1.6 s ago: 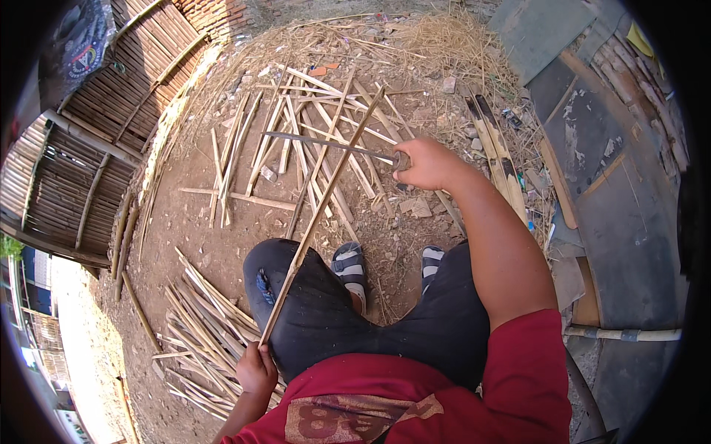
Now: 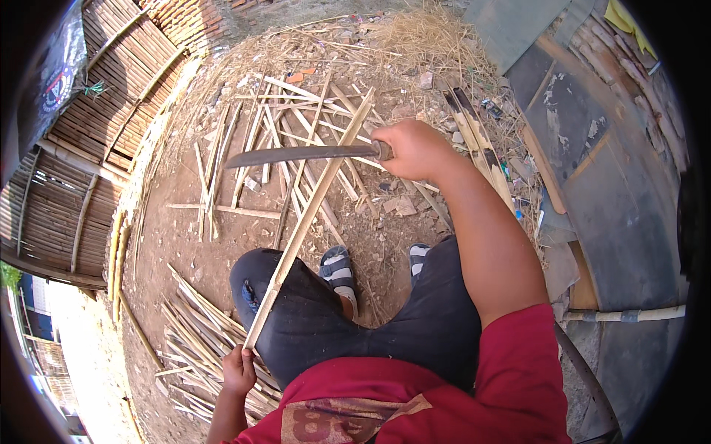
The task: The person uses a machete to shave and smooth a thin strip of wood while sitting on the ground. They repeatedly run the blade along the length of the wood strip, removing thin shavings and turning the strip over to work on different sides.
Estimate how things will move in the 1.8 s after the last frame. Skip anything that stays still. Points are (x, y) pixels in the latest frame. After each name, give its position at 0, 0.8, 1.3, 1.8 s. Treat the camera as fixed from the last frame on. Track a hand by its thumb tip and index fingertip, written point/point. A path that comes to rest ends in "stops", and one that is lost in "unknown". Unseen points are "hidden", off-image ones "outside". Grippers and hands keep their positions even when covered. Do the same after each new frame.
machete: (309, 153) (366, 75) (331, 146) (309, 182)
right hand: (393, 158)/(382, 140) (410, 128)/(418, 107) (391, 174)/(384, 161) (388, 180)/(376, 163)

